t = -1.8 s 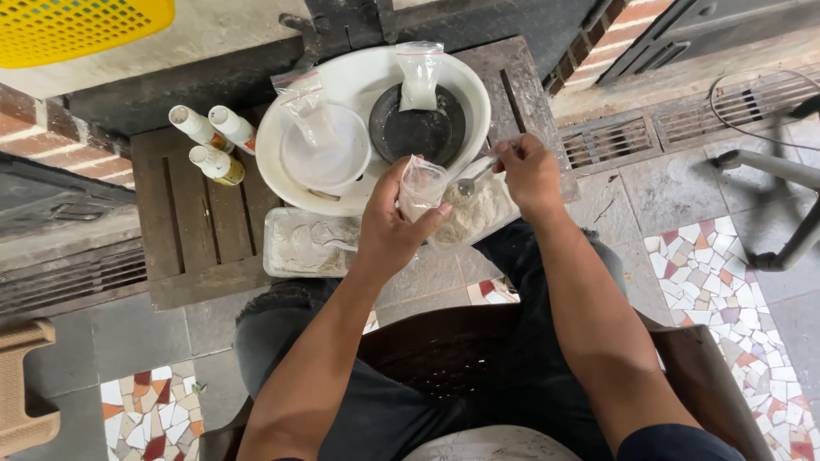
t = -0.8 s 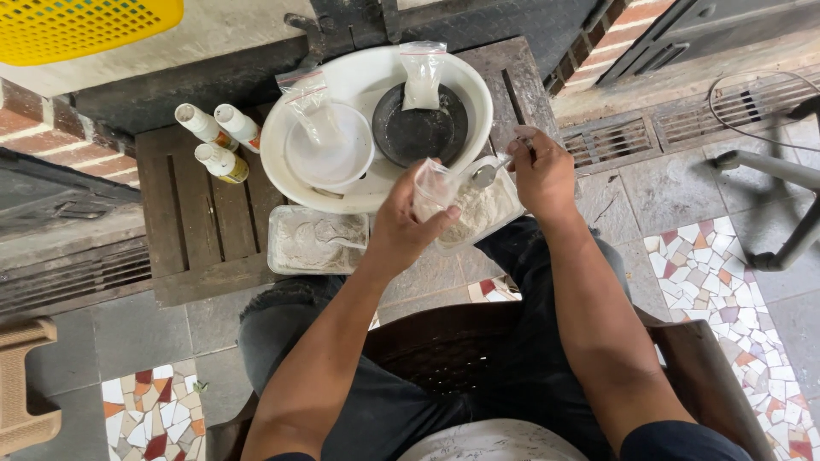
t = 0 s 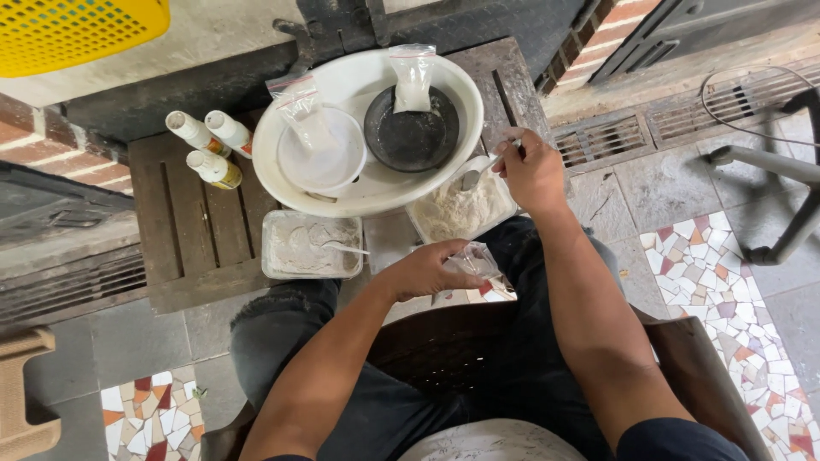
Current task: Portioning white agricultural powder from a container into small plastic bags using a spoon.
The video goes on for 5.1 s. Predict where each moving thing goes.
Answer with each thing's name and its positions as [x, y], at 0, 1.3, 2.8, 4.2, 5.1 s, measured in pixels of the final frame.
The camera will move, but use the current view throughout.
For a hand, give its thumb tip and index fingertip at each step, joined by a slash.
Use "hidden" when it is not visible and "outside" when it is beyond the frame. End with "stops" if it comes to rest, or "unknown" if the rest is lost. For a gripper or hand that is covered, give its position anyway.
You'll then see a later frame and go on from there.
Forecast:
small clear zip bag: [477, 264] [411, 182] [392, 172] [400, 175] [401, 176]
metal spoon: [491, 164] [528, 143] [476, 173] [485, 171] [489, 170]
left hand: [468, 279]/[468, 252] [434, 203]/[410, 158] [416, 190]/[384, 148] [428, 199]/[393, 148] [430, 201]/[396, 150]
right hand: [506, 147]/[501, 144] [590, 97]/[578, 87] [491, 144]/[484, 150] [502, 146]/[495, 154] [508, 145]/[501, 148]

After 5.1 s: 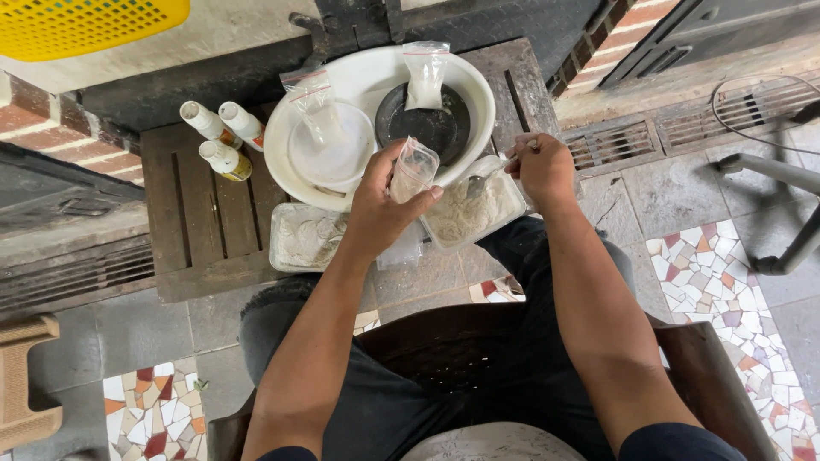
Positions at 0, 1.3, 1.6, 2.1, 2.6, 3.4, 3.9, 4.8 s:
small clear zip bag: [413, 170] [439, 187] [441, 184] [436, 181] [406, 162] [408, 164] stops
metal spoon: [498, 169] [474, 169] [485, 161] [484, 154] [483, 173] [487, 171] [495, 165] [494, 165]
left hand: [441, 196]/[409, 144] [463, 208]/[442, 159] [463, 207]/[441, 158] [460, 204]/[436, 156] [433, 182]/[402, 135] [435, 183]/[401, 134] [437, 187]/[407, 137] [435, 189]/[407, 140]
right hand: [519, 144]/[511, 147] [486, 165]/[482, 155] [517, 150]/[507, 147] [524, 144]/[514, 138] [504, 148]/[492, 146] [499, 147]/[492, 148] [511, 142]/[507, 139] [510, 144]/[509, 141]

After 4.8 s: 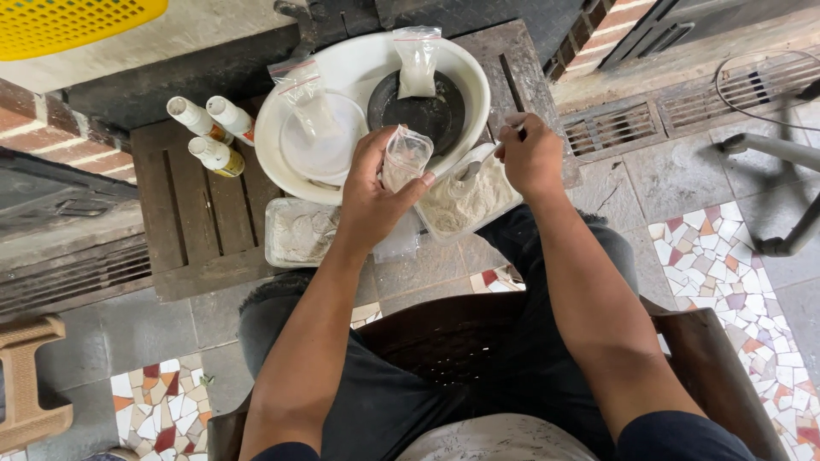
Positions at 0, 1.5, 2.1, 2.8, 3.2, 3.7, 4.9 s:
small clear zip bag: [405, 159] [417, 165] [429, 171] [400, 151] [400, 154] stops
metal spoon: [491, 152] [537, 130] [479, 150] [494, 155] [498, 161] [501, 159] [496, 151]
left hand: [430, 180]/[400, 130] [439, 182]/[416, 133] [452, 193]/[429, 147] [422, 168]/[394, 126] [422, 170]/[391, 123] stops
right hand: [507, 131]/[506, 127] [586, 92]/[577, 84] [492, 142]/[493, 128] [509, 130]/[505, 130] [514, 133]/[508, 137] [516, 132]/[514, 128] [516, 128]/[510, 126]

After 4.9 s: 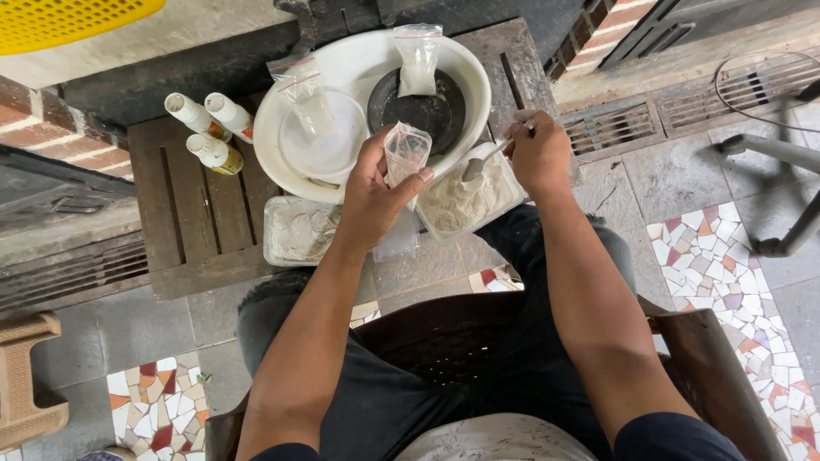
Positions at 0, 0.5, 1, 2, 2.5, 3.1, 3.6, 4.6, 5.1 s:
small clear zip bag: [405, 155] [420, 163] [435, 177] [414, 163] [417, 168] [476, 272] [476, 271] [488, 266] [491, 263]
metal spoon: [497, 150] [531, 139] [521, 138] [488, 161] [487, 163] [473, 166] [477, 173] [482, 166] [485, 167]
left hand: [426, 173]/[395, 124] [445, 187]/[419, 138] [459, 198]/[441, 151] [439, 184]/[413, 137] [444, 190]/[420, 143] [478, 298]/[478, 263] [476, 294]/[474, 262] [498, 289]/[495, 256] [498, 289]/[498, 259]
right hand: [517, 127]/[511, 125] [569, 106]/[560, 99] [567, 99]/[561, 92] [486, 144]/[490, 146] [485, 148]/[489, 139] [470, 161]/[463, 153] [483, 167]/[462, 158] [482, 165]/[478, 165] [478, 167]/[469, 153]

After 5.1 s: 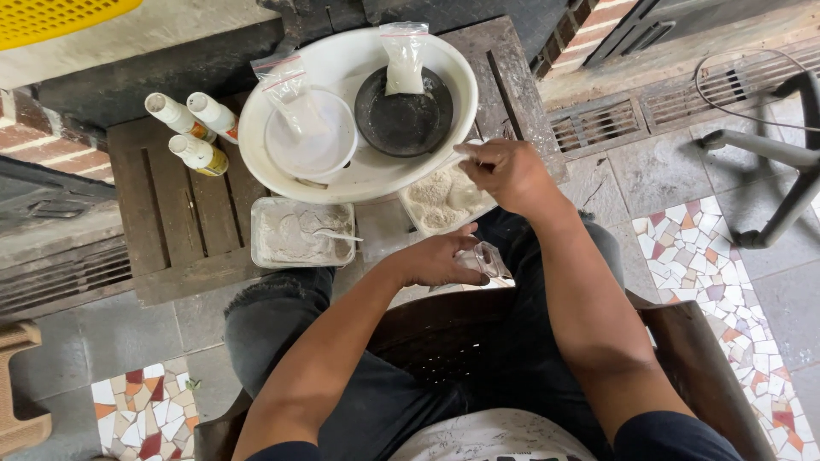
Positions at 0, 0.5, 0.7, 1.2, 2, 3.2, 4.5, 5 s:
small clear zip bag: [482, 261] [483, 265] [482, 263] [482, 265] [417, 187] [415, 178] [421, 176] [392, 158]
metal spoon: [474, 166] [477, 159] [468, 170] [482, 157] [485, 152] [500, 147] [458, 166] [479, 158]
left hand: [489, 287]/[488, 257] [490, 287]/[487, 257] [488, 287]/[484, 256] [485, 288]/[483, 255] [432, 218]/[421, 161] [431, 205]/[412, 149] [443, 197]/[421, 154] [419, 170]/[386, 132]
right hand: [467, 166]/[457, 153] [468, 156]/[468, 148] [458, 159]/[458, 162] [483, 144]/[484, 150] [495, 131]/[489, 127] [524, 116]/[515, 109] [463, 159]/[459, 151] [495, 134]/[488, 123]

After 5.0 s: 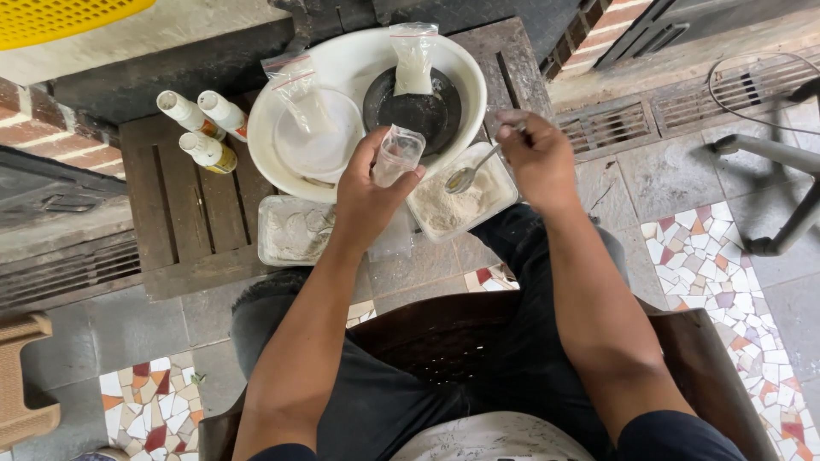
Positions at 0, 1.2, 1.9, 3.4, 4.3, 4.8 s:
metal spoon: [486, 158] [486, 153] [481, 156] [522, 129] [498, 152] [490, 154]
left hand: [425, 169]/[392, 130] [429, 175]/[399, 130] [430, 176]/[401, 131] [431, 179]/[408, 140] stops
right hand: [502, 134]/[495, 122] [500, 134]/[492, 126] [497, 133]/[486, 136] [581, 98]/[561, 91] [513, 130]/[504, 135] [502, 132]/[495, 143]

